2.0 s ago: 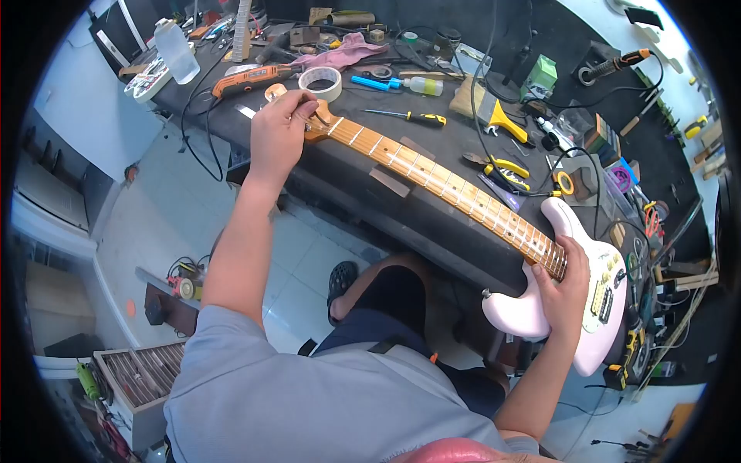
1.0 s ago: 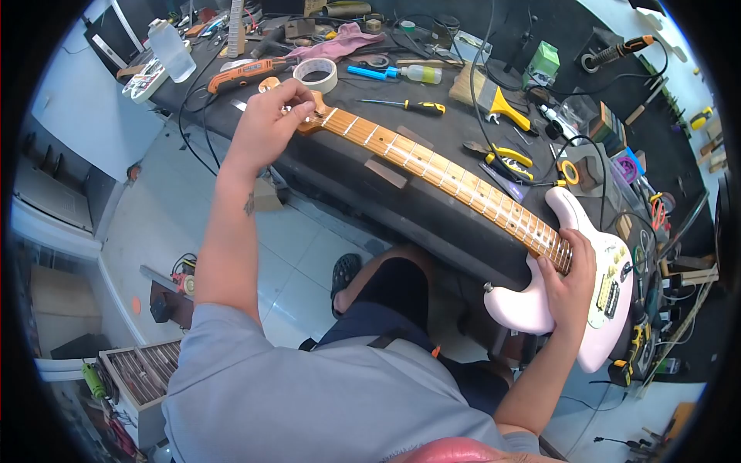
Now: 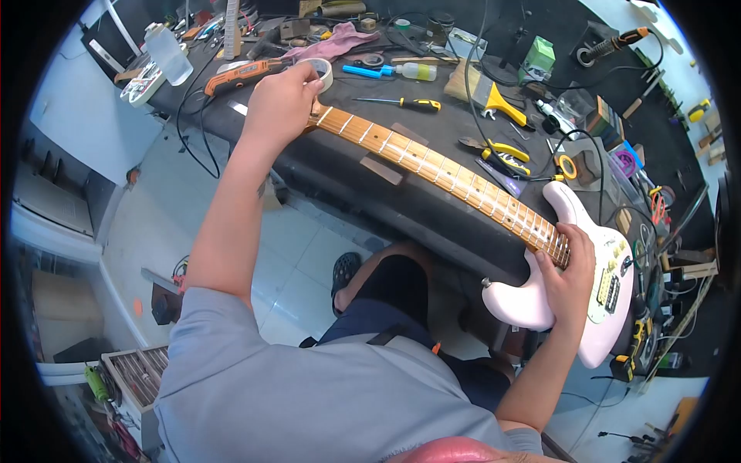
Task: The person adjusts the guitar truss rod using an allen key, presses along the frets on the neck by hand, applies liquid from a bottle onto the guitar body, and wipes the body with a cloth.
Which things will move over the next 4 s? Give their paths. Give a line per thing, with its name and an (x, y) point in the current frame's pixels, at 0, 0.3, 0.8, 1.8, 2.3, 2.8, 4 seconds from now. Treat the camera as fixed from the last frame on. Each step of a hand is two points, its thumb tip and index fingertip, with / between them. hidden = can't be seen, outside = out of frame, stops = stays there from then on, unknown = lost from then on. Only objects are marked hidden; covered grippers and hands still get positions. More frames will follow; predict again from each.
small dark allen key: (316, 102) hidden hidden (301, 115) (311, 114) hidden (291, 105)
left hand: (318, 81)/(311, 83) (320, 81)/(310, 83) (326, 80)/(315, 86) (290, 121)/(294, 117) (304, 108)/(305, 107) (293, 93)/(295, 86) (272, 101)/(270, 94)
right hand: (541, 256)/(562, 227) (540, 256)/(561, 227) (540, 256)/(560, 228) (541, 256)/(561, 227) (541, 256)/(560, 227) (438, 188)/(433, 147) (331, 87)/(332, 90)

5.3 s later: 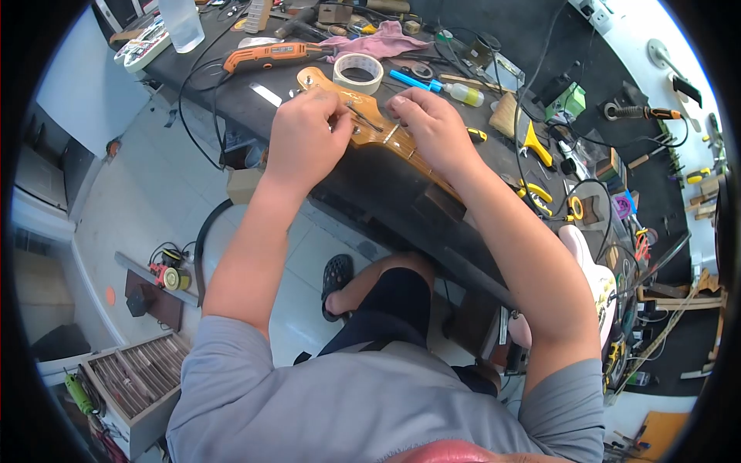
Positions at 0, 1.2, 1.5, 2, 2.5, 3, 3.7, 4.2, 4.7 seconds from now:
small dark allen key: (364, 118) (357, 108) (364, 104) (381, 100) (373, 112) (375, 117) (372, 123) (380, 115) (388, 119)
left hand: (344, 113)/(341, 110) (334, 92)/(331, 89) (341, 107)/(333, 111) (384, 116)/(375, 117) (335, 113)/(327, 104) (331, 114)/(327, 104) (329, 114)/(327, 104) (360, 128)/(363, 109) (369, 108)/(372, 95)
right hand: (396, 99)/(389, 109) (386, 109)/(390, 113) (390, 116)/(398, 114) (387, 84)/(387, 76) (370, 105)/(373, 96) (379, 102)/(378, 103) (376, 109)/(372, 107) (387, 101)/(381, 104) (388, 92)/(383, 106)

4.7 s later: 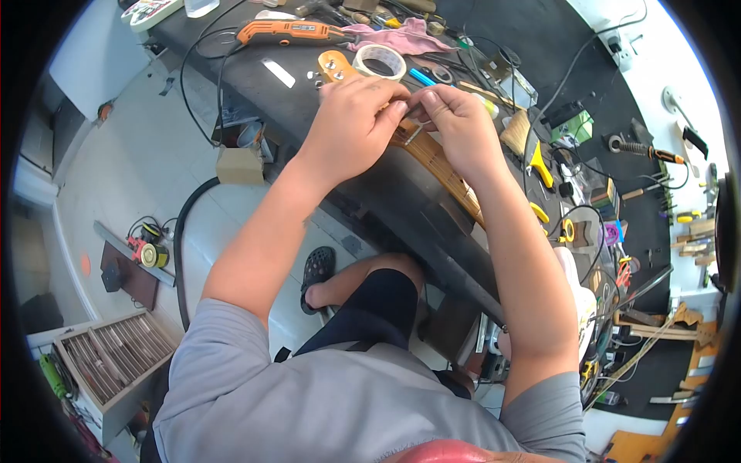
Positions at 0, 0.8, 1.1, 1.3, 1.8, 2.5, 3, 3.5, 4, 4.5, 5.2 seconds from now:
small dark allen key: (415, 120) (405, 119) (405, 119) (406, 120) (408, 113) (407, 122) (406, 129) (407, 130) (411, 131) (409, 128) (393, 118)
left hand: (400, 106)/(404, 92) (422, 102)/(414, 102) (421, 104)/(413, 103) (423, 104)/(416, 101) (428, 101)/(419, 97) (429, 109)/(423, 100) (411, 123)/(404, 115) (409, 126)/(404, 120) (408, 123)/(408, 123) (399, 130)/(401, 128) (408, 102)/(416, 104)
right hand: (419, 92)/(409, 105) (411, 166)/(432, 149) (413, 167)/(433, 151) (411, 165)/(432, 149) (411, 165)/(432, 151) (413, 166)/(434, 151) (411, 166)/(433, 149) (424, 148)/(432, 144) (423, 146)/(434, 153) (416, 157)/(426, 141) (413, 150)/(426, 146)

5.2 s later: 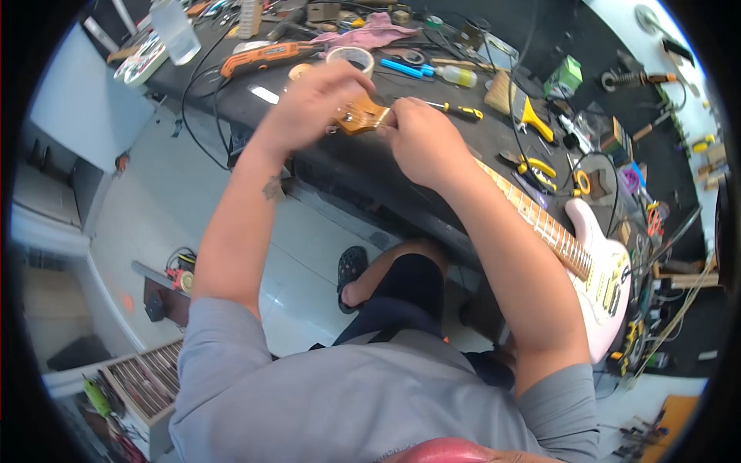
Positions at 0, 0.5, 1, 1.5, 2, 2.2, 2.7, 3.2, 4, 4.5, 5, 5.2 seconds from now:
small dark allen key: (351, 106) (359, 104) (373, 116) (371, 114) (371, 113) (369, 109) hidden hidden hidden hidden (333, 126) (340, 128)
left hand: (359, 89)/(369, 89) (356, 92)/(354, 83) (372, 108)/(371, 99) (367, 105)/(362, 99) (370, 98)/(362, 102) (381, 87)/(366, 94) (385, 88)/(370, 89) (385, 87)/(374, 83) (325, 65)/(332, 59) (301, 90)/(313, 81) (330, 110)/(354, 94) (340, 110)/(363, 98)
right hand: (383, 130)/(397, 124) (381, 130)/(395, 129) (382, 129)/(396, 127) (382, 128)/(396, 127) (383, 132)/(394, 127) (382, 130)/(395, 127) (384, 129)/(396, 124) (385, 131)/(396, 125) (388, 135)/(407, 126) (397, 121)/(409, 124) (395, 148)/(419, 126) (393, 147)/(413, 126)

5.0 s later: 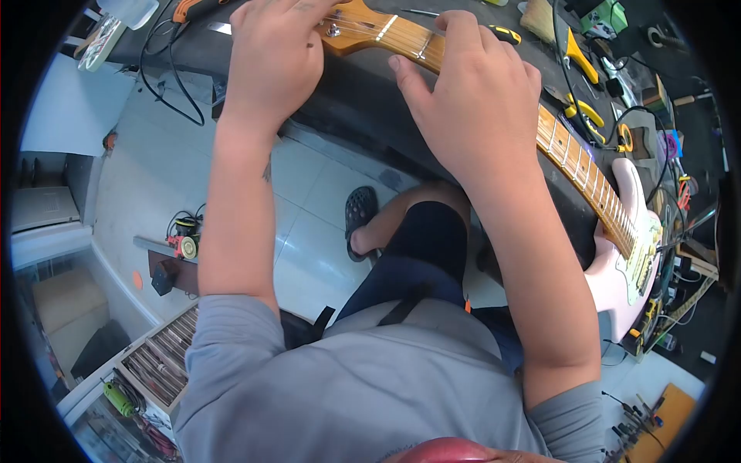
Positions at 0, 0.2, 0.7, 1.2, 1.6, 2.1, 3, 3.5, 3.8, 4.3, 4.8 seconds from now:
small dark allen key: (310, 45) (322, 46) (330, 52) (332, 53) (325, 56) (323, 73) (321, 73) (356, 93) (420, 102) (416, 118) (413, 135)
left hand: (304, 24)/outside (320, 23)/(355, 1) (322, 22)/(352, 1) (328, 25)/(353, 6) (310, 32)/outside (303, 44)/outside (306, 39)/outside (339, 61)/(402, 18) (400, 79)/(453, 36) (417, 87)/(493, 54) (403, 96)/(437, 41)
right hand: (410, 71)/(446, 38) (407, 68)/(439, 36) (409, 68)/(442, 38) (402, 65)/(434, 36) (402, 65)/(434, 35) (403, 65)/(435, 36) (416, 65)/(446, 45) (524, 121)/(551, 100) (575, 190)/(599, 170) (586, 212)/(609, 184) (631, 246)/(643, 238)

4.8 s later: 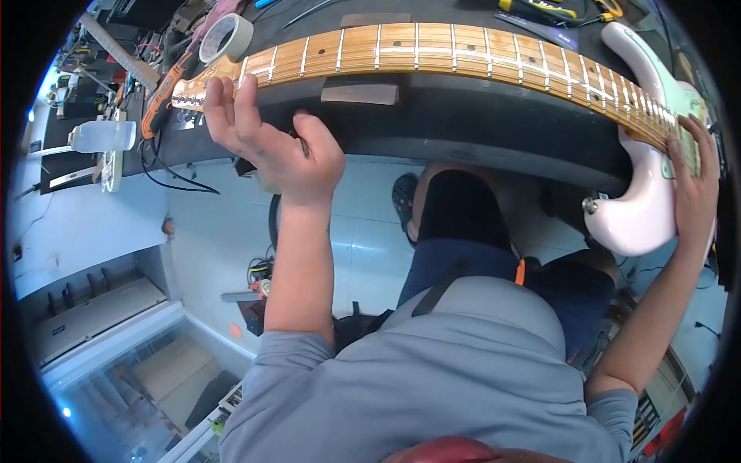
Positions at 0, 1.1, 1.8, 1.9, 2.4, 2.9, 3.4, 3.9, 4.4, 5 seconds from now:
small dark allen key: (304, 147) (303, 151) (333, 152) (331, 154) hidden hidden hidden hidden hidden (194, 99)
left hand: (289, 116)/(246, 72) (292, 119)/(257, 73) (307, 127)/(320, 58) (304, 131)/(316, 61) (319, 146)/(375, 63) (327, 145)/(391, 60) (316, 152)/(360, 61) (177, 90)/(189, 85) (191, 80)/(193, 60) (208, 81)/(204, 71)
right hand: (676, 137)/(686, 120) (669, 132)/(690, 130) (572, 169)/(592, 99) (536, 170)/(554, 90) (618, 158)/(612, 116) (623, 157)/(612, 113) (622, 156)/(611, 115) (585, 122)/(587, 80) (565, 128)/(566, 73) (563, 125)/(565, 69)

